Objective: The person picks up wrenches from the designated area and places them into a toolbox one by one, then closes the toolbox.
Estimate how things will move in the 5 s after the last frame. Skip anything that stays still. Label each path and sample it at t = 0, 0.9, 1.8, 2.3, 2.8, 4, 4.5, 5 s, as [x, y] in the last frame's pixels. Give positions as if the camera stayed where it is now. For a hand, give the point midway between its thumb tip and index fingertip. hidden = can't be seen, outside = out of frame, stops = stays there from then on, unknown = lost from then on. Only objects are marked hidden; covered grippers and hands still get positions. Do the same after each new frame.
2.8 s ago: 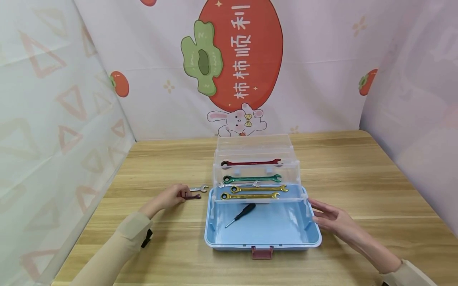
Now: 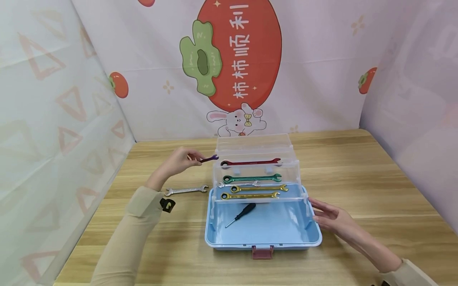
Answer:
purple ratchet wrench: [200, 161] [221, 151] [244, 149] [251, 151] [255, 155] [252, 157] stops
left hand: [202, 163] [224, 152] [248, 151] [256, 152] stops

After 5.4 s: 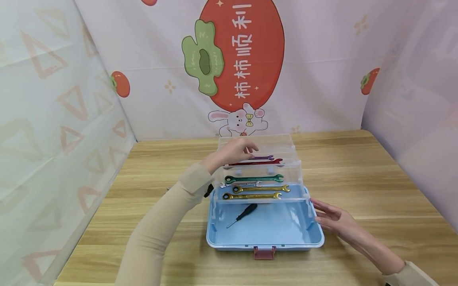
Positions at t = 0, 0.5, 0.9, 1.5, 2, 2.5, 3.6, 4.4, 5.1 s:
left hand: [256, 154] [248, 154] [236, 157] [215, 165] [205, 174] [200, 182] [192, 190] stops

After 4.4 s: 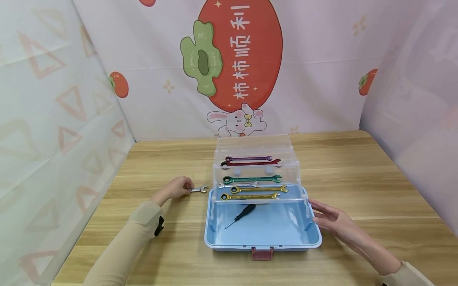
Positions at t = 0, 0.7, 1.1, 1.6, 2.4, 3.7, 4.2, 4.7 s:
silver open-end wrench: [189, 190] [189, 191] [189, 192] [189, 191] [187, 179] [202, 152] [219, 143] [239, 140]
left hand: [190, 192] [190, 193] [190, 195] [189, 195] [187, 183] [202, 154] [220, 144] [241, 140]

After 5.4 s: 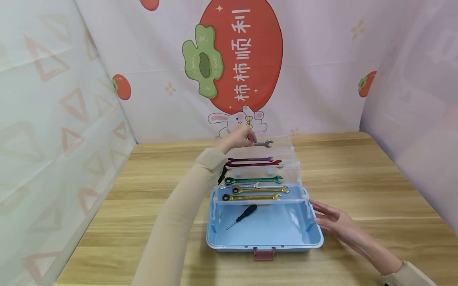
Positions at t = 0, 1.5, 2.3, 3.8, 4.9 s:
silver open-end wrench: [252, 145] [251, 147] [250, 155] stops
left hand: [255, 144] [256, 147] [245, 145] [215, 174] [215, 174]
right hand: [312, 211] [312, 211] [318, 189] [300, 168] [298, 171]

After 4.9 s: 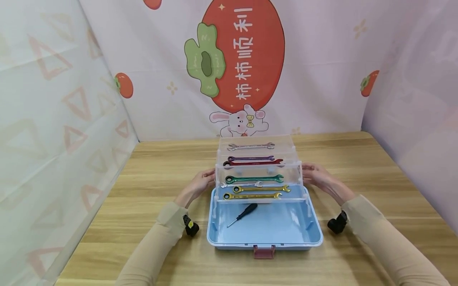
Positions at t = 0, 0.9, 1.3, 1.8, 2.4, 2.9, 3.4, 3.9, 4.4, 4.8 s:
blue toolbox with clear lid: [261, 198] [262, 198] [262, 197] [263, 197] [264, 198] [265, 203] [265, 209] [265, 210] stops
left hand: [216, 173] [214, 168] [212, 168] [210, 171] [204, 168] [206, 171] [209, 188] [208, 197] [210, 209] [211, 218]
right hand: [299, 170] [302, 164] [306, 164] [307, 167] [318, 166] [318, 170] [320, 188] [320, 197] [322, 209] [322, 217]

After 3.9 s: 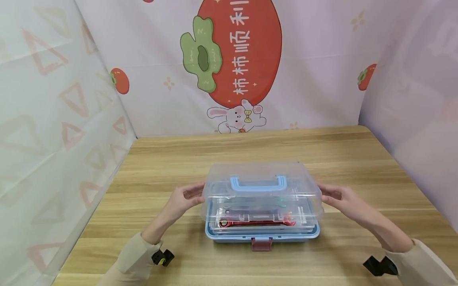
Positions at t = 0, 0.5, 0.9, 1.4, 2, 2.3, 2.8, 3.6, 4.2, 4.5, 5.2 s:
left hand: [206, 192] [207, 204] [209, 212] stops
right hand: [317, 190] [318, 203] [318, 210] [319, 209] [308, 214] [298, 219] [276, 228] [263, 241] [262, 240] [261, 240] [267, 240]

